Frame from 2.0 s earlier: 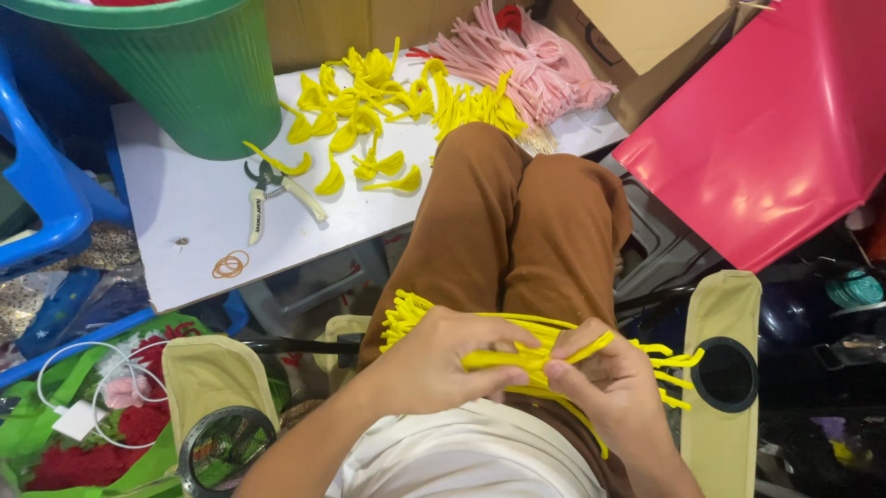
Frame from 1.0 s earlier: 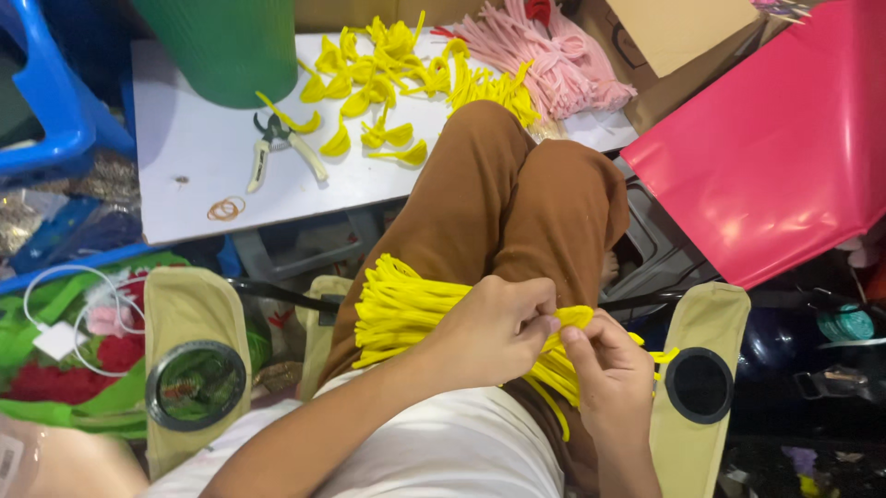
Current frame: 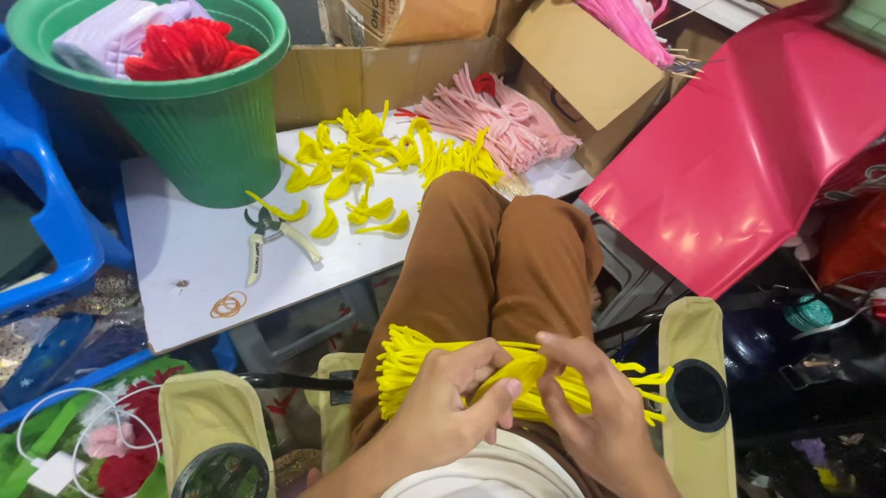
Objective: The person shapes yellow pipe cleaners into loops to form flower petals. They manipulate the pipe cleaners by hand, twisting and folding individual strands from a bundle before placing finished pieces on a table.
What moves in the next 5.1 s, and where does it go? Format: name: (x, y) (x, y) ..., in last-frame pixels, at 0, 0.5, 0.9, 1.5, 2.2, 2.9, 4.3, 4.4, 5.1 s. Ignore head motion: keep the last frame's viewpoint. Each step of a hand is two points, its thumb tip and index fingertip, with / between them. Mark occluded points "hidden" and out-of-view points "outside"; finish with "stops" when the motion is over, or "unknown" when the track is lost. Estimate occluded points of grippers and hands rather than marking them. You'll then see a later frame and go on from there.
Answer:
yellow pipe cleaner petal: (518, 371) (516, 399) (502, 401) (506, 372) (526, 377) (519, 360) (522, 376) (527, 374) (516, 383)
left hand: (516, 383)/(512, 393) (531, 404)/(532, 403) (513, 399)/(508, 416) (513, 379)/(502, 378) (521, 395)/(514, 423) (513, 375)/(506, 402) (527, 407)/(533, 445) (529, 411)/(534, 449) (519, 422)/(516, 449)
right hand: (543, 379)/(545, 342) (546, 424)/(541, 383) (528, 413)/(518, 389) (523, 369)/(524, 374) (547, 364)/(546, 373) (545, 354)/(531, 355) (535, 344)/(529, 343) (521, 368)/(516, 358) (511, 386)/(483, 366)

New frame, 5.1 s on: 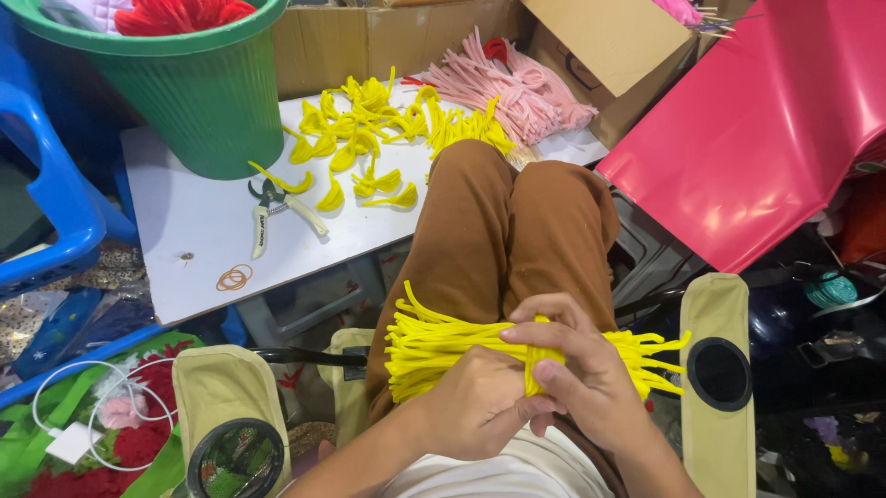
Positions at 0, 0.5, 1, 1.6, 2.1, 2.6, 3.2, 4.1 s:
yellow pipe cleaner petal: (541, 360) (537, 388) (547, 386) (538, 365) (544, 342) (544, 352) (541, 351) (524, 346)
left hand: (546, 400)/(540, 426) (534, 413)/(519, 414) (539, 402)/(555, 375) (536, 389)/(559, 370) (512, 358)/(513, 359) (521, 371)/(511, 374) (524, 374)/(526, 363) (514, 358)/(494, 371)
right hand: (536, 362)/(505, 341) (539, 391)/(509, 355) (533, 396)/(515, 345) (537, 388)/(536, 315) (541, 361)/(541, 361) (546, 371)/(542, 371) (519, 376)/(527, 365) (534, 371)/(536, 368)

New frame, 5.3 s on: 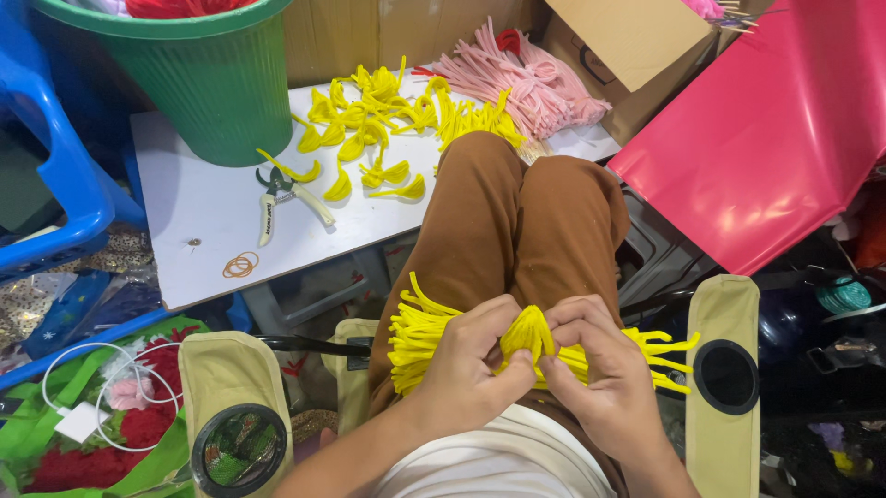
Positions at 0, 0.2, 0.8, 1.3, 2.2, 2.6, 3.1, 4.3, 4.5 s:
yellow pipe cleaner petal: (527, 336) (525, 336) (531, 334) (531, 345) (523, 306) (506, 292) (501, 286) (548, 321) (549, 331)
left hand: (525, 353)/(507, 356) (524, 352)/(505, 356) (531, 352)/(518, 354) (529, 363)/(508, 367) (514, 316)/(522, 330) (525, 323)/(532, 312) (520, 316)/(517, 324) (526, 343)/(522, 341) (525, 348)/(517, 354)
right hand: (541, 353)/(546, 359) (540, 355)/(545, 357) (532, 358)/(542, 358) (542, 362)/(543, 365) (575, 331)/(553, 317) (541, 326)/(537, 330) (519, 327)/(519, 335) (543, 339)/(545, 342) (548, 350)/(549, 349)

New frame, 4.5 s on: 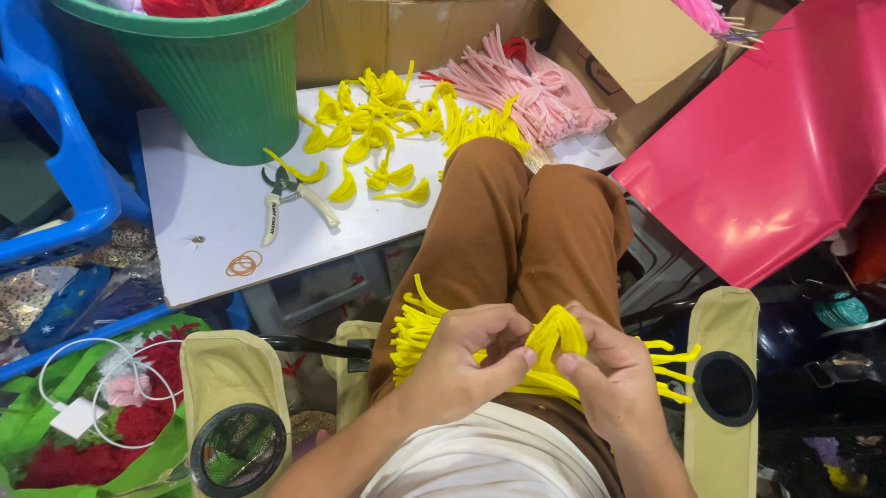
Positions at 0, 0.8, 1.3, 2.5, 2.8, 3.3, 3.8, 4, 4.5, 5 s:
yellow pipe cleaner petal: (556, 336) (535, 331) (532, 332) (529, 339) (552, 327) (555, 337) (558, 339) (557, 333) (552, 349) (521, 374)
left hand: (532, 353)/(525, 358) (525, 352)/(503, 358) (523, 351)/(501, 354) (528, 352)/(508, 357) (522, 337)/(524, 340) (526, 352)/(520, 355) (530, 356)/(520, 360) (529, 351)/(524, 351) (544, 362)/(547, 340) (540, 385)/(530, 388)
right hand: (555, 355)/(555, 354) (541, 358)/(538, 358) (534, 357)/(535, 358) (539, 359)/(537, 359) (563, 350)/(560, 344) (546, 360)/(543, 348) (541, 360)/(550, 354) (548, 357)/(546, 343) (540, 365)/(542, 356) (544, 384)/(535, 357)

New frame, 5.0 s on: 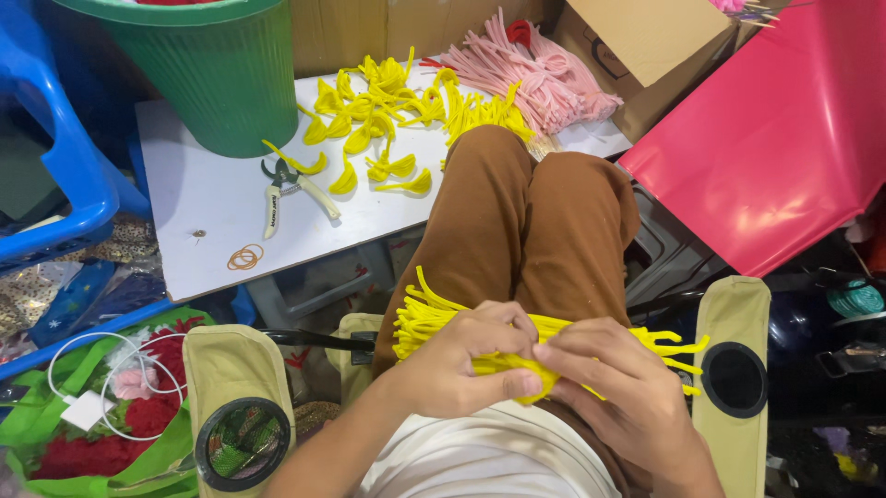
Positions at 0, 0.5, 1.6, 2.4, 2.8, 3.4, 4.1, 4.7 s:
yellow pipe cleaner petal: (523, 371) (523, 373) (455, 271) (390, 239) (247, 162) hidden hidden hidden
left hand: (542, 382)/(532, 385) (545, 392)/(534, 397) (434, 263)/(458, 255) (411, 245)/(396, 251) (286, 199)/(267, 158) (397, 214)/(384, 214) (405, 258)/(429, 255) (480, 265)/(503, 285)
right hand: (547, 381)/(538, 353) (548, 388)/(548, 385) (521, 313)/(538, 263) (499, 333)/(497, 331) (507, 330)/(506, 328) (504, 327)/(483, 307) (494, 311)/(491, 312) (502, 312)/(502, 307)

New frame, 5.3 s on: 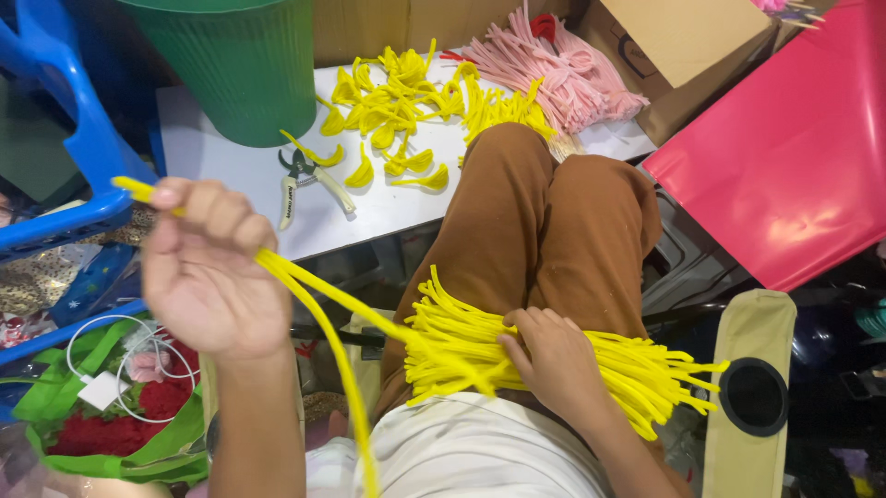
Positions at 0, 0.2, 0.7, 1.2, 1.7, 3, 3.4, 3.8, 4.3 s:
pair of yellow pipe cleaners: (316, 297) (429, 322) (509, 356) (508, 361) (521, 370) (661, 324) (681, 323) (598, 372) (544, 341)
left hand: (185, 224)/(180, 213) (371, 243)/(383, 236) (545, 333)/(516, 362) (554, 342)/(527, 381) (556, 357)/(521, 390) (513, 299)/(511, 322) (509, 289)/(513, 319) (534, 333)/(542, 351) (546, 329)/(556, 359)
right hand: (505, 338)/(510, 329) (521, 335)/(521, 309) (576, 331)/(587, 317) (567, 335)/(574, 333) (562, 358)/(557, 342) outside outside (662, 385)/(649, 378) (559, 341)/(547, 335)

